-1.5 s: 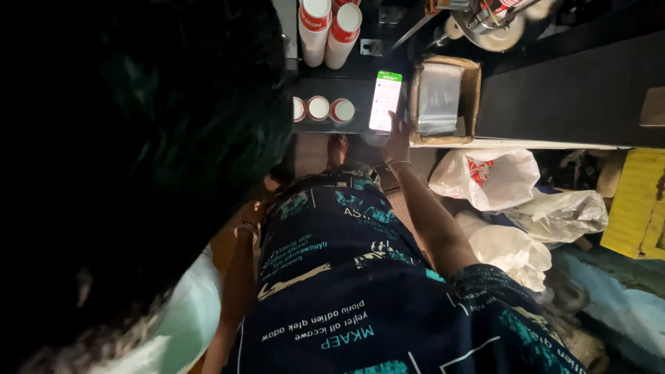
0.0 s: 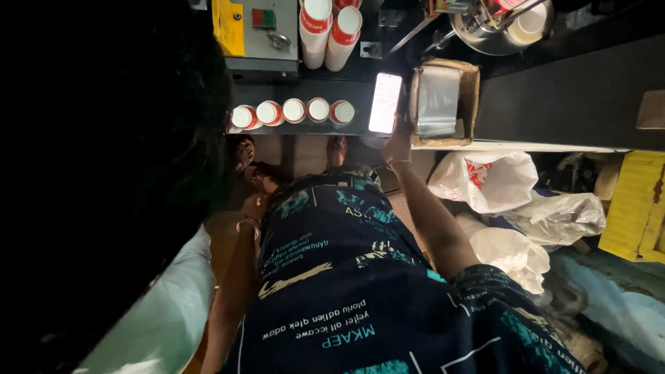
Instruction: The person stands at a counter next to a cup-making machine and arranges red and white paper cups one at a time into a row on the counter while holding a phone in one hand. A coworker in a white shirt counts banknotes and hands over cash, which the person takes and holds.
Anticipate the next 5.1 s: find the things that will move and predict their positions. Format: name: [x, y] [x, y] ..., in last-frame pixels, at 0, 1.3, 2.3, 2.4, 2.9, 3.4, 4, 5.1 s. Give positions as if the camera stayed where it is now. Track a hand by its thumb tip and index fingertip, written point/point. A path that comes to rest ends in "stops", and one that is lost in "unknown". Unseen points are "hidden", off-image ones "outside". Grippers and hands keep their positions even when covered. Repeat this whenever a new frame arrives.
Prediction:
left hand: [270, 192]/[264, 196] [230, 183]/[231, 184] [227, 184]/[222, 180] [227, 186]/[223, 183] [226, 183]/[225, 184] [220, 191]/[218, 191] [218, 185]/[216, 184] [222, 194]/[219, 192]
right hand: [388, 134]/[396, 111] [389, 124]/[399, 102] [388, 132]/[389, 106] [381, 131]/[389, 108] [382, 131]/[398, 108] [376, 127]/[397, 100] [382, 121]/[398, 97] [395, 115]/[407, 88]

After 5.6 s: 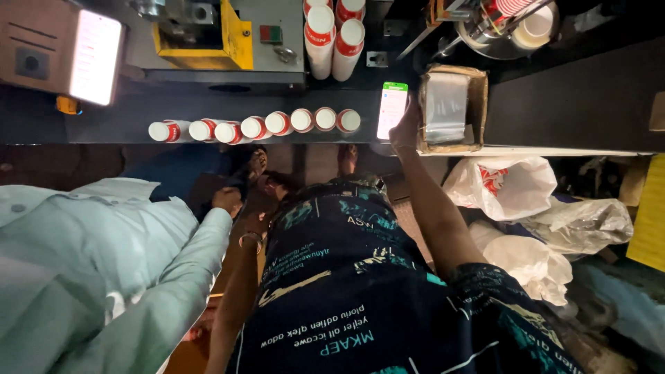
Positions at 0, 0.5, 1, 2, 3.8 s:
left hand: [235, 200]/[233, 196] [249, 190]/[245, 189] [320, 166]/[325, 152] [231, 184]/[228, 177] [262, 201]/[261, 194]
right hand: [399, 121]/[410, 92] [397, 128]/[402, 98] [378, 145]/[404, 119] [398, 126]/[407, 97] [399, 140]/[404, 113]

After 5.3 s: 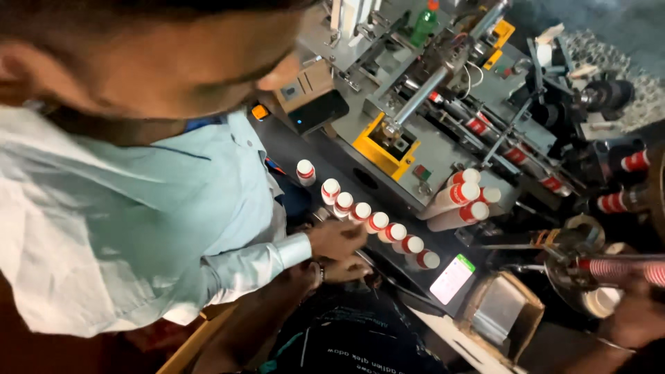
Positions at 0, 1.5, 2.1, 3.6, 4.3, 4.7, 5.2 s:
tall stack of red and white paper cups: [629, 272] [519, 283] [617, 293] [481, 233] [471, 235] stops
short stack of red and white paper cups: hidden [411, 290] [376, 248] hidden hidden hidden hidden
left hand: [352, 252]/[359, 240] [428, 291]/[438, 274] [377, 261]/[379, 236] [372, 233]/[385, 249] [366, 239]/[377, 251] [364, 253]/[371, 265] [364, 267]/[358, 267]
right hand: [642, 289]/[661, 285] [569, 329]/[586, 285] [524, 263]/[560, 258] [467, 236]/[490, 233] [459, 272]/[476, 256] [458, 276]/[478, 260] [439, 298]/[460, 286]

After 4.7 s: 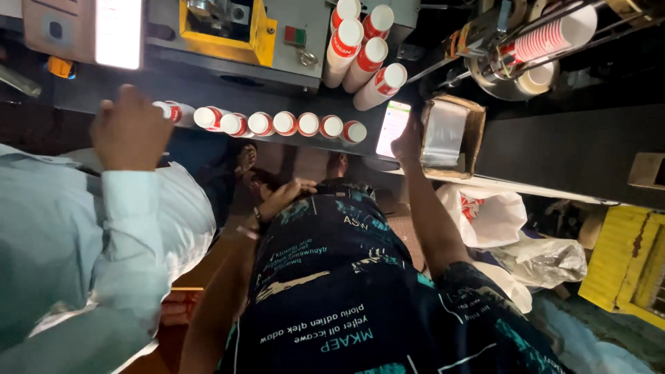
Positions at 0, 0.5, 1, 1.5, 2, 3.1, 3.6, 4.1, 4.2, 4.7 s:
left hand: [294, 177]/[313, 181] [311, 185]/[308, 186] [282, 221]/[278, 215] [257, 249]/[257, 244] [263, 216]/[261, 213] stops
right hand: [400, 135]/[410, 107] [396, 164]/[408, 141] [396, 157]/[408, 134] [396, 160]/[402, 130] [397, 151]/[405, 126] [393, 151]/[408, 120] [395, 152]/[407, 125] [397, 155]/[403, 126] [396, 157]/[401, 127] [395, 157]/[395, 127]

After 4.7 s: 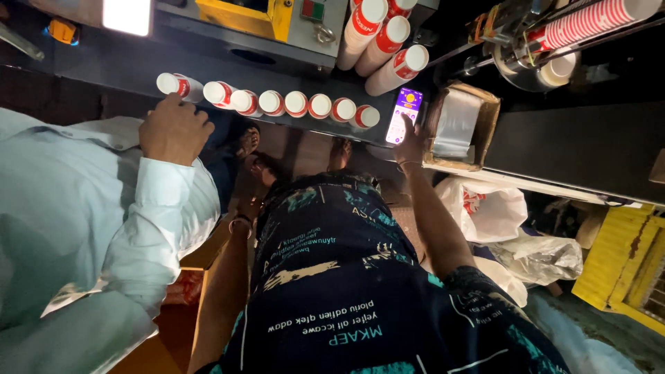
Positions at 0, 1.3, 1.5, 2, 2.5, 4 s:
left hand: [262, 194]/[261, 199] [263, 195]/[260, 201] [262, 197]/[258, 199] [210, 149]/[205, 136] [186, 147]/[177, 132] [242, 165]/[237, 155]
right hand: [402, 143]/[404, 112] [404, 147]/[409, 118] [403, 146]/[411, 116] [406, 142]/[413, 114] [408, 138]/[418, 107] [397, 157]/[410, 132]

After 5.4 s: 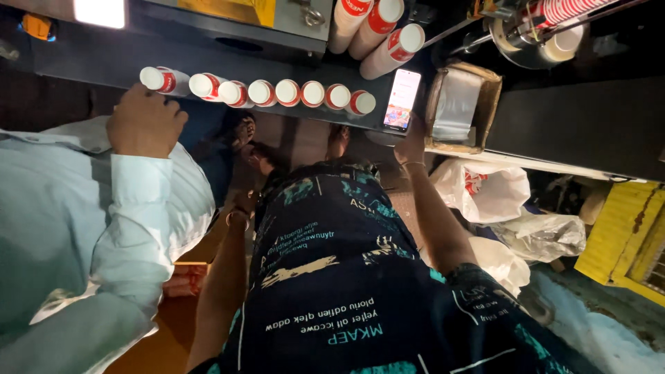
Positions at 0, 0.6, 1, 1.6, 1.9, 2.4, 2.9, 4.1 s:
left hand: [225, 168]/[221, 167] [262, 183]/[256, 186] [263, 182]/[260, 187] [225, 144]/[212, 137] [183, 126]/[169, 117] [177, 126]/[163, 113] [266, 125]/[280, 106] [172, 125]/[185, 131]
right hand: [406, 138]/[413, 112] [403, 142]/[404, 116] [400, 149]/[400, 120] [401, 143]/[409, 116] [399, 140]/[404, 116] [414, 137]/[418, 113] stops

